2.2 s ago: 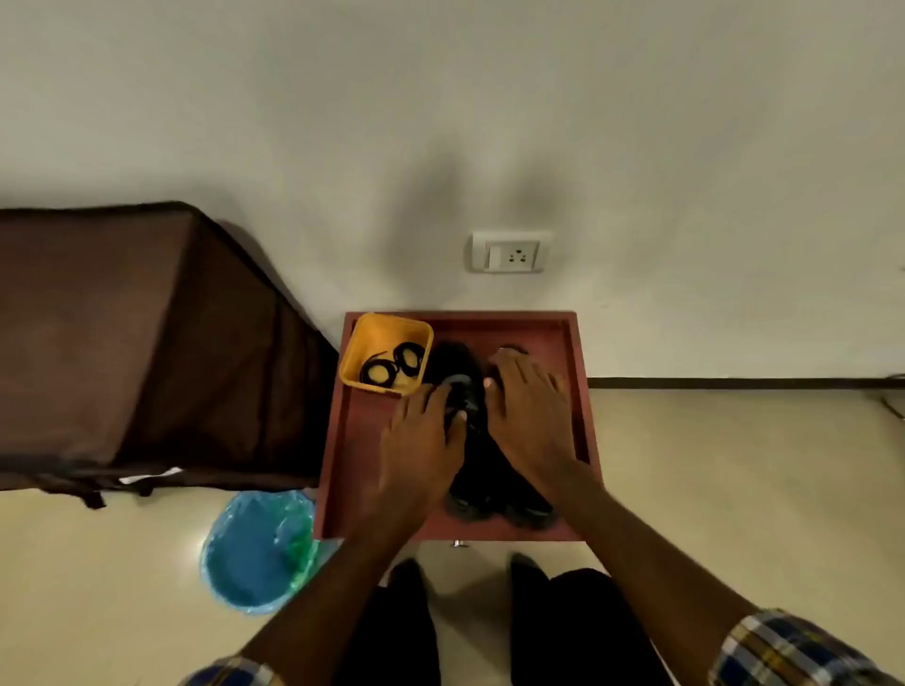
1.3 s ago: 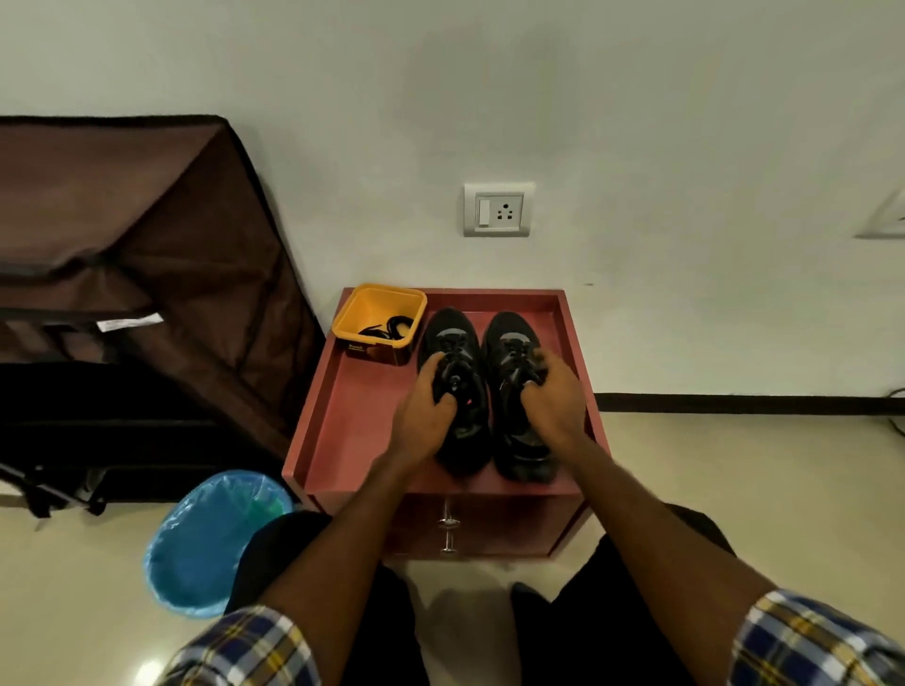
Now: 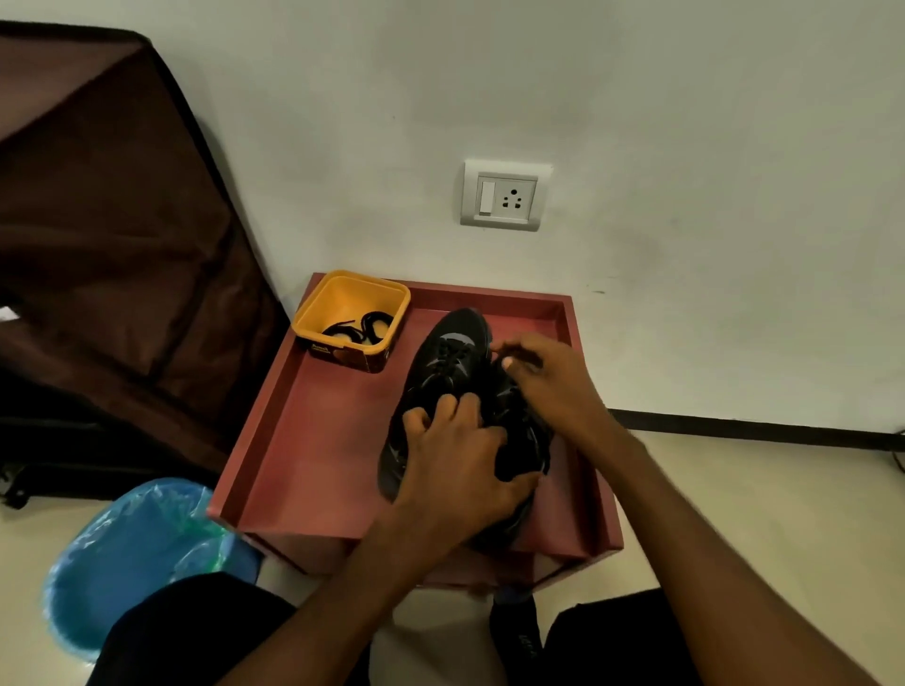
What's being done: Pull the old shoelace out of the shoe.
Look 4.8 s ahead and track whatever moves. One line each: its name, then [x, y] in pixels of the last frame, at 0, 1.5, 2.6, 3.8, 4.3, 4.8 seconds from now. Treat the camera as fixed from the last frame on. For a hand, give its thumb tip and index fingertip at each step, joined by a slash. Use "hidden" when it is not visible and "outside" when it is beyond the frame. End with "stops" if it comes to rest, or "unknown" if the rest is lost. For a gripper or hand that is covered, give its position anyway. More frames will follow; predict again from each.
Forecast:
black sneaker with orange tab: [436, 389] [502, 440] [507, 404] [504, 413] stops
black sneaker with orange tab: [520, 431] [435, 503] [446, 417] stops
black shoelace: [445, 371] [445, 371] [508, 379] [573, 333] [513, 382] [499, 386]
black shoelace: [513, 404] [513, 404] hidden [409, 337] [369, 395] [369, 395]
left hand: [545, 465]/[501, 448] [409, 410]/[396, 362] [491, 343]/[474, 334] [399, 275]/[404, 254] [496, 373]/[505, 331] [508, 399]/[502, 354]
right hand: [508, 360]/[491, 346] [487, 434]/[510, 403] [505, 404]/[522, 348] [673, 287]/[670, 292] [543, 375]/[521, 338] [511, 382]/[516, 362]

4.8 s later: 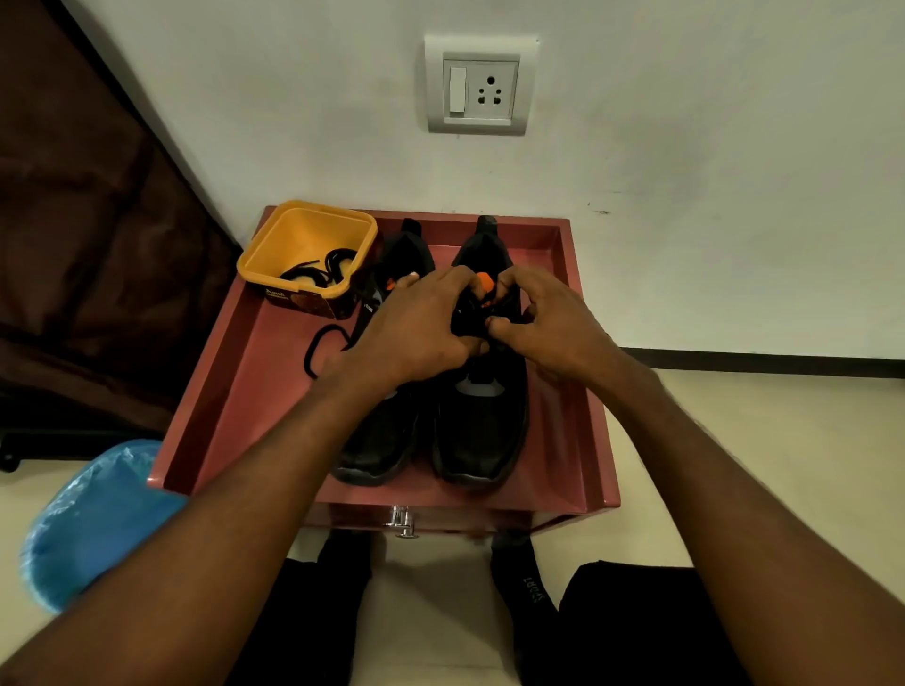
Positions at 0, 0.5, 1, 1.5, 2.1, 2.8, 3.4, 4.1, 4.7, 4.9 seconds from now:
black shoelace: [484, 328] [496, 313] [498, 312] [501, 314] [482, 313] [494, 316] [490, 313] [484, 313] [482, 309] [477, 302]
left hand: [488, 343]/[479, 290] [487, 301]/[490, 292] [484, 302]/[481, 307] [491, 297]/[488, 283] [459, 270]/[467, 281] [473, 297]/[487, 289] [485, 305]/[479, 284] [461, 289]/[467, 284] [468, 296]/[463, 268] [464, 282]/[462, 281]
right hand: [491, 323]/[497, 300] [511, 299]/[491, 292] [490, 314]/[489, 291] [477, 338]/[484, 286] [469, 349]/[490, 287] [470, 348]/[488, 288] [473, 346]/[490, 282] stops

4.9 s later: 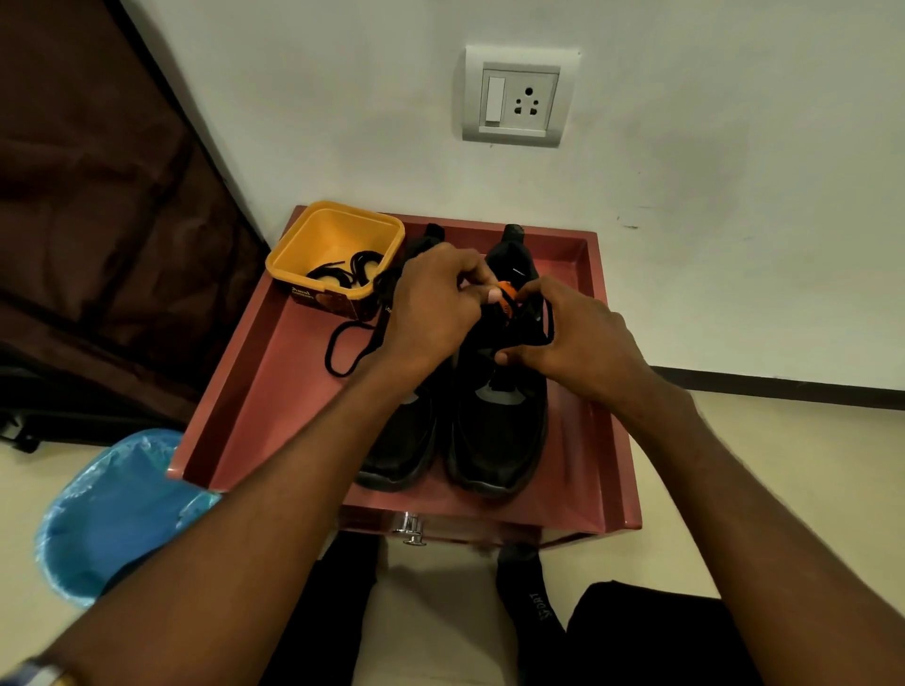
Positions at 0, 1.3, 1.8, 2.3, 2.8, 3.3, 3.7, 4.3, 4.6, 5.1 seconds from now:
black shoelace: [503, 311] [501, 330] [524, 317] [525, 310] [517, 328] [516, 318] [543, 310] [565, 335] [519, 339] [522, 333]
left hand: [492, 290]/[490, 289] [418, 300]/[406, 270] [504, 367]/[496, 297] [524, 364]/[495, 287] [526, 368]/[494, 264] [521, 361]/[489, 251] [522, 363]/[487, 251] [516, 346]/[513, 292] [513, 324]/[513, 295] [512, 331]/[510, 313]
right hand: [497, 354]/[518, 290] [504, 312]/[502, 304] [545, 310]/[546, 319] [550, 289]/[539, 295] [519, 306]/[512, 306] [516, 311]/[504, 297] [565, 272]/[562, 231] [587, 282]/[576, 279] [550, 341]/[543, 279] [494, 371]/[524, 303]

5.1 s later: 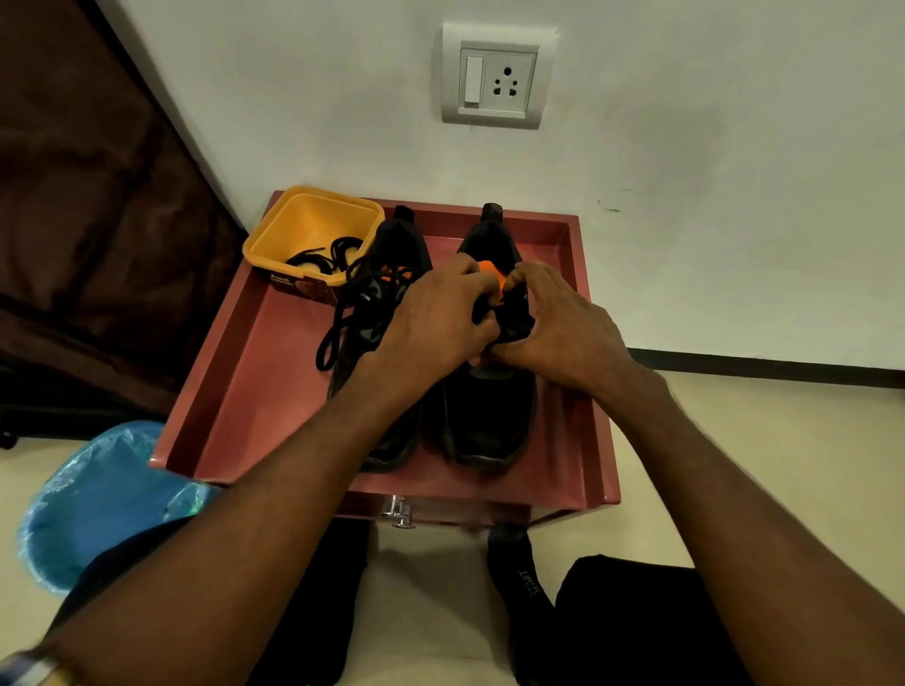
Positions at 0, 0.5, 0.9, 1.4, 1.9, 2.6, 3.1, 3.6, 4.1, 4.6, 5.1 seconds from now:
black shoelace: [503, 317] [497, 316] [499, 312] [502, 319] [497, 320] [482, 287] [508, 327] [495, 273] [482, 311] [451, 312] [493, 324]
left hand: [493, 315]/[491, 297] [488, 307]/[488, 308] [497, 303]/[495, 292] [507, 301]/[494, 293] [507, 303]/[491, 298] [464, 240]/[462, 259] [519, 298]/[488, 292] [468, 216]/[482, 229] [461, 281]/[457, 287] [432, 273]/[402, 296] [504, 357]/[488, 278]
right hand: [476, 354]/[505, 287] [476, 354]/[494, 295] [473, 349]/[495, 291] [475, 354]/[505, 297] [469, 356]/[495, 284] [473, 362]/[494, 267] [475, 360]/[492, 270] [474, 362]/[496, 264] [474, 360]/[494, 287] [474, 344]/[491, 297] [492, 298]/[479, 275]

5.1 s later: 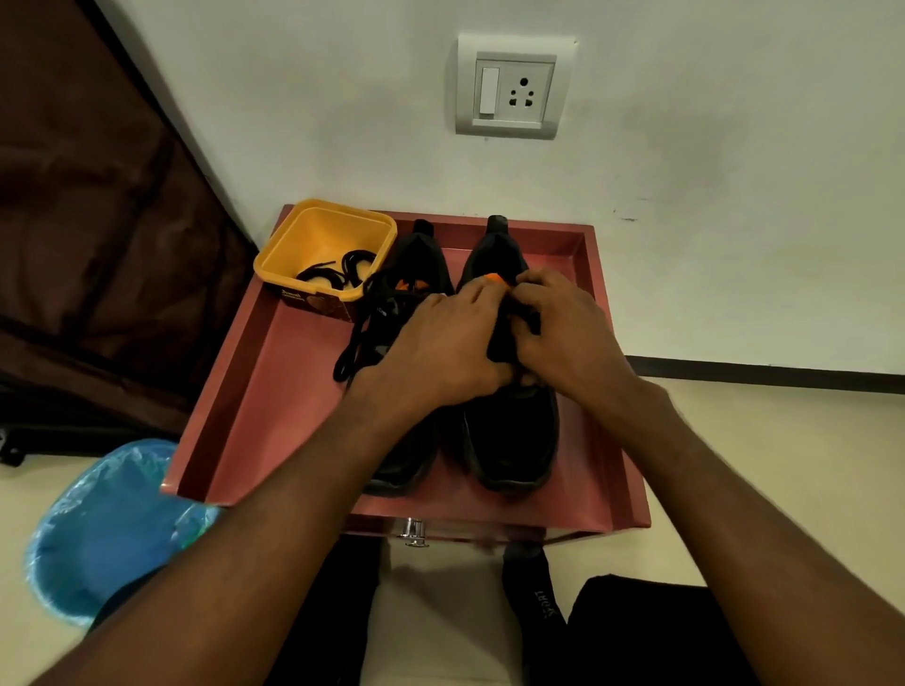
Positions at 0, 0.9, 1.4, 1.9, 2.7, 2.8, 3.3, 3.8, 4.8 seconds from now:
black shoelace: [512, 339] [530, 326] [553, 298] [565, 273] [517, 326] [517, 327] [515, 324] [536, 293] [544, 339]
left hand: [525, 374]/[506, 292] [522, 375]/[496, 296] [526, 373]/[497, 293] [524, 371]/[498, 284] [523, 371]/[490, 266] [522, 369]/[493, 265] [523, 372]/[491, 270] [523, 368]/[488, 266] [521, 334]/[522, 316]
right hand: [511, 312]/[497, 289] [541, 304]/[540, 303] [589, 279]/[580, 272] [597, 254]/[596, 235] [514, 324]/[498, 295] [512, 330]/[494, 305] [514, 323]/[498, 299] [531, 289]/[530, 250] [509, 379]/[517, 292]

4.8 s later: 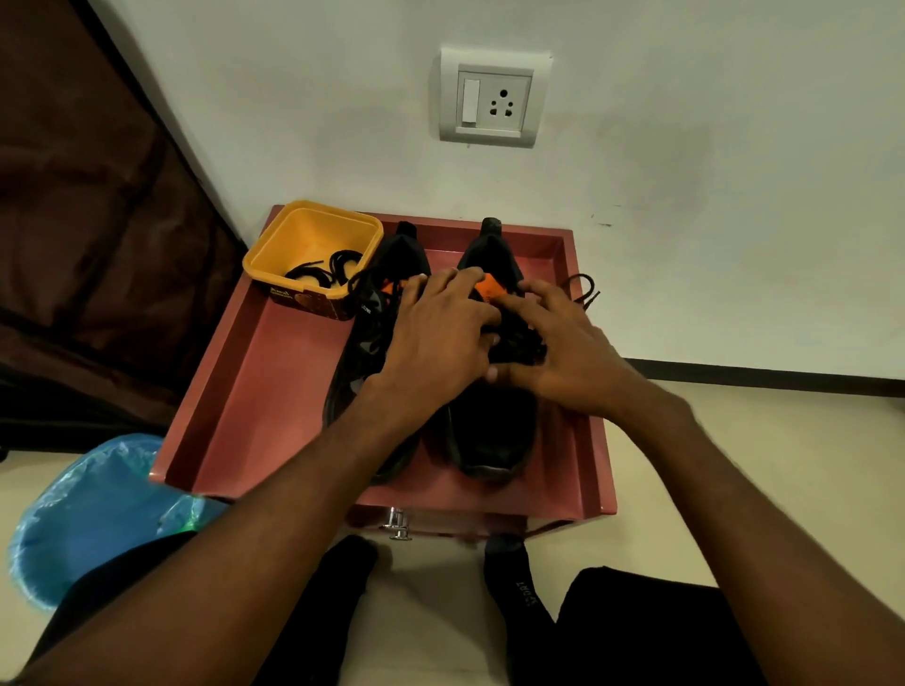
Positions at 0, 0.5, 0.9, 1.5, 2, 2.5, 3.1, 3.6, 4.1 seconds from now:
black shoelace: [520, 337] [511, 340] [506, 334] [505, 328] [504, 329] [501, 329] [495, 329] [487, 312] [487, 284]
left hand: [498, 332]/[500, 315] [490, 336]/[490, 333] [503, 326]/[482, 326] [495, 299]/[504, 310] [489, 325]/[489, 309] [480, 325]/[478, 312] [482, 314]/[469, 321] [481, 268]/[471, 277] [449, 237]/[465, 235]
right hand: [486, 374]/[495, 292] [478, 398]/[498, 288] [478, 396]/[494, 286] [474, 394]/[493, 287] stops

